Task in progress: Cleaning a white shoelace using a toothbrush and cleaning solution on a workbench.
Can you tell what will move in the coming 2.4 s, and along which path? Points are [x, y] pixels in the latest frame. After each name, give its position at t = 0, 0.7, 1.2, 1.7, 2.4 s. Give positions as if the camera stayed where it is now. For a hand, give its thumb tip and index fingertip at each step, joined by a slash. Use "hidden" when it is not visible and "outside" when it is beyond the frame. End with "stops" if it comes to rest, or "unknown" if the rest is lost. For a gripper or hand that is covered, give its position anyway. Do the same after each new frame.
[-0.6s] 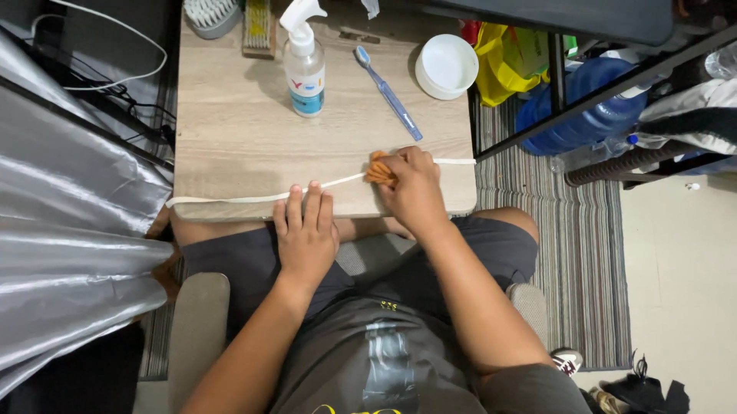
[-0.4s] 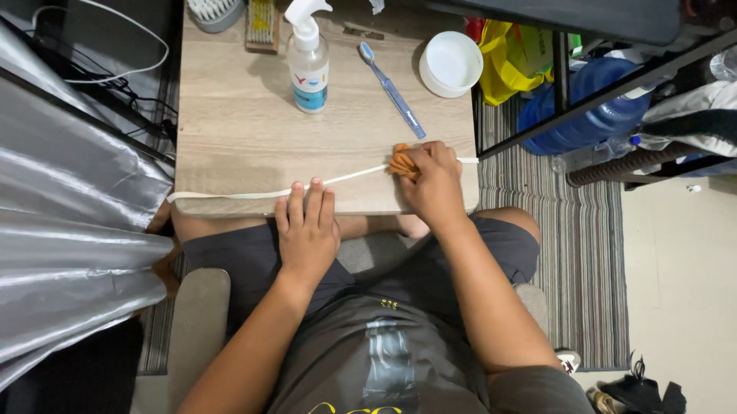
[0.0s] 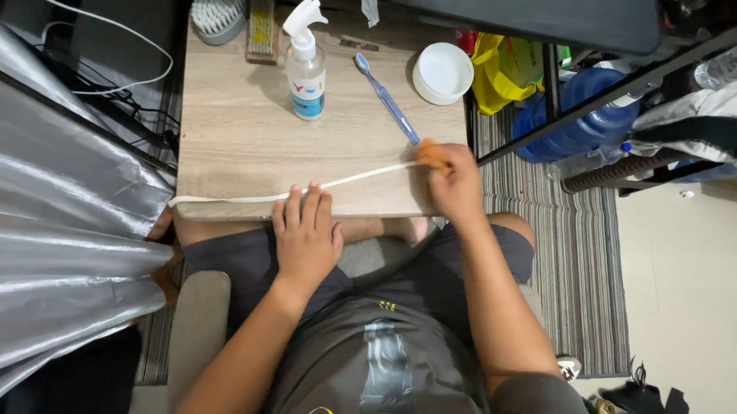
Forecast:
orange cloth: [431, 155] [460, 194] [427, 160] [386, 168] [359, 192]
left hand: [338, 225]/[328, 193] [364, 186]/[361, 180] [358, 212]/[351, 197] [356, 222]/[348, 191] [338, 219]/[342, 193]
right hand: [436, 168]/[424, 155] [462, 204]/[459, 186] [431, 166]/[424, 154] [402, 182]/[380, 164] [361, 210]/[354, 185]

